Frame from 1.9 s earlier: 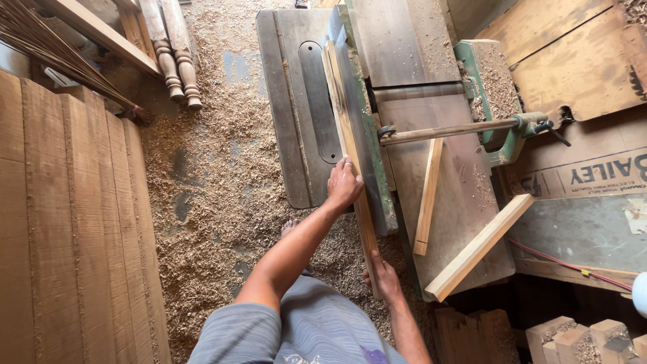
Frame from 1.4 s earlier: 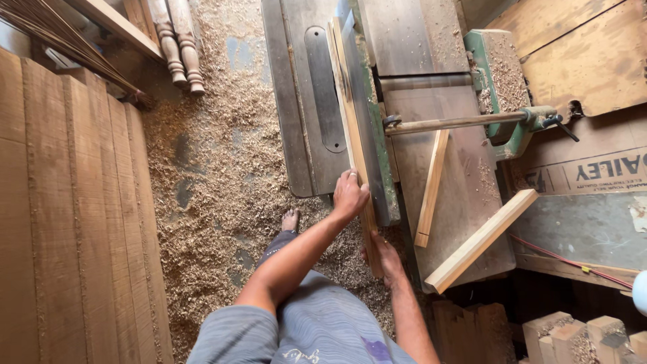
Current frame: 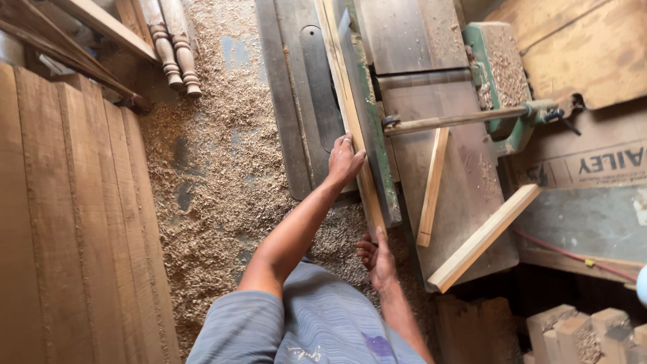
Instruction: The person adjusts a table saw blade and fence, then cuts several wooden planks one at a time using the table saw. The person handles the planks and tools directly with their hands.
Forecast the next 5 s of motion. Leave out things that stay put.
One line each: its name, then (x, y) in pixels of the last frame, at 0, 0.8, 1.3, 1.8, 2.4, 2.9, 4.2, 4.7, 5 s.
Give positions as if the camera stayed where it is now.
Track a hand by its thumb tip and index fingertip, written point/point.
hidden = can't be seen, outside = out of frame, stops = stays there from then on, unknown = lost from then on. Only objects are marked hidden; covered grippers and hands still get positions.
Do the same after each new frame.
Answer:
long pale wooden plank: (349, 111) (334, 109) (346, 99) (349, 99) (320, 130) (362, 240) (367, 229) (367, 213) (365, 202)
left hand: (362, 152)/(348, 131) (334, 127)/(328, 110) (343, 95)/(330, 81) (343, 90)/(347, 77) (339, 179)/(321, 148) (359, 222)/(349, 205) (371, 217)/(364, 203) (371, 204)/(356, 184) (368, 193)/(355, 178)
right hand: (381, 231)/(365, 238) (361, 250)/(349, 239) (373, 216)/(357, 206) (369, 219)/(356, 205) (349, 241)/(345, 225) (389, 329)/(388, 325) (398, 342)/(390, 351) (398, 329)/(395, 331) (393, 316)/(385, 331)

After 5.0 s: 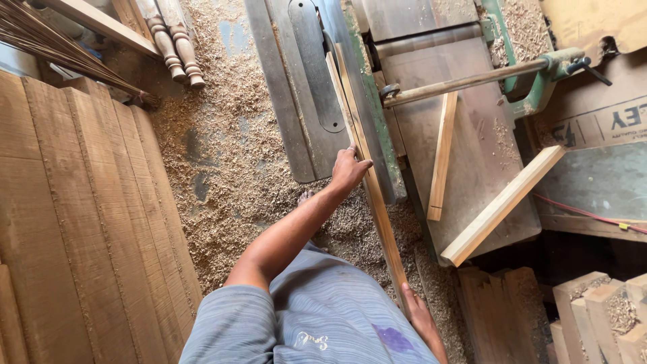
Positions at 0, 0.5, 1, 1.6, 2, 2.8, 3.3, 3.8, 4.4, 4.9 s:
long pale wooden plank: (369, 172) (365, 158) (359, 142) (349, 116) (345, 105) (334, 75) (333, 68) (330, 54) (495, 41) (359, 222)
left hand: (370, 162)/(356, 147) (366, 142)/(347, 122) (369, 173)/(358, 154) (357, 143)/(345, 128) (353, 131)/(342, 118) (346, 102)/(335, 95) (349, 122)/(339, 106) (349, 100)/(334, 85) (406, 126)/(407, 77) (361, 215)/(370, 209)
right hand: (406, 285)/(400, 300) (403, 266)/(396, 273) (398, 244)/(392, 255) (386, 215)/(379, 228) (381, 204)/(372, 219) (375, 192)/(362, 204) (373, 186)/(361, 198) (385, 180)/(372, 187) (374, 246)/(369, 231) (403, 319)/(409, 303)

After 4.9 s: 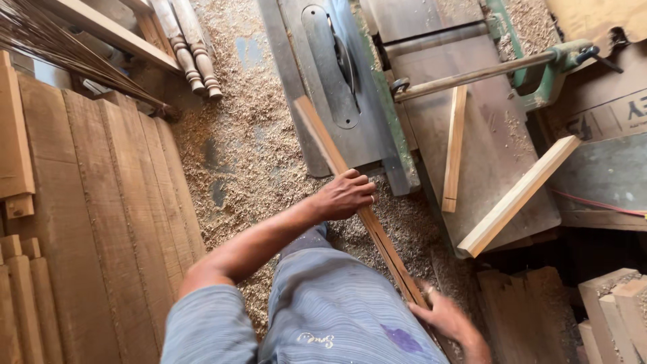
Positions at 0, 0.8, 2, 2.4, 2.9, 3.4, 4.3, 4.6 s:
long pale wooden plank: (364, 210) (385, 201) (367, 152) (356, 135) (358, 131) (357, 121) (347, 97) (342, 90)
left hand: (365, 201)/(374, 196) (370, 182)/(364, 161) (360, 161)/(359, 148) (353, 149)/(349, 133) (355, 141)/(351, 126) (353, 129)/(349, 115) (361, 131)/(350, 120) (356, 121)/(347, 112)
right hand: (409, 305)/(416, 291) (416, 274)/(404, 292) (395, 214)/(386, 235) (384, 191)/(376, 215) (402, 236)/(401, 242) (401, 226)/(390, 247) (395, 205)/(387, 226) (393, 194)/(387, 214)

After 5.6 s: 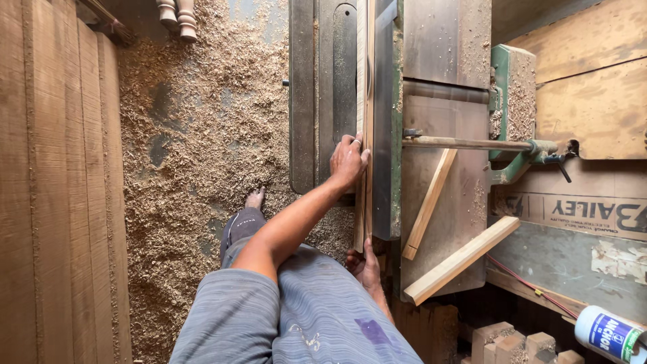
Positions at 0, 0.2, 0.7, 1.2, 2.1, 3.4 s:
long pale wooden plank: (365, 113) (366, 113) (369, 116) (390, 132) (358, 96) (338, 71)
thin wooden strip: hidden hidden hidden (345, 135) (176, 78) (215, 119)
left hand: (368, 151)/(359, 134) (369, 151)/(360, 132) (371, 158)/(359, 135) (351, 154)/(344, 137) (201, 118)/(175, 105) (307, 135)/(321, 121)
right hand: (370, 241)/(359, 242) (370, 241)/(361, 241) (375, 245)/(363, 242) (425, 259)/(399, 262) (350, 216)/(368, 194) (342, 237)/(368, 211)

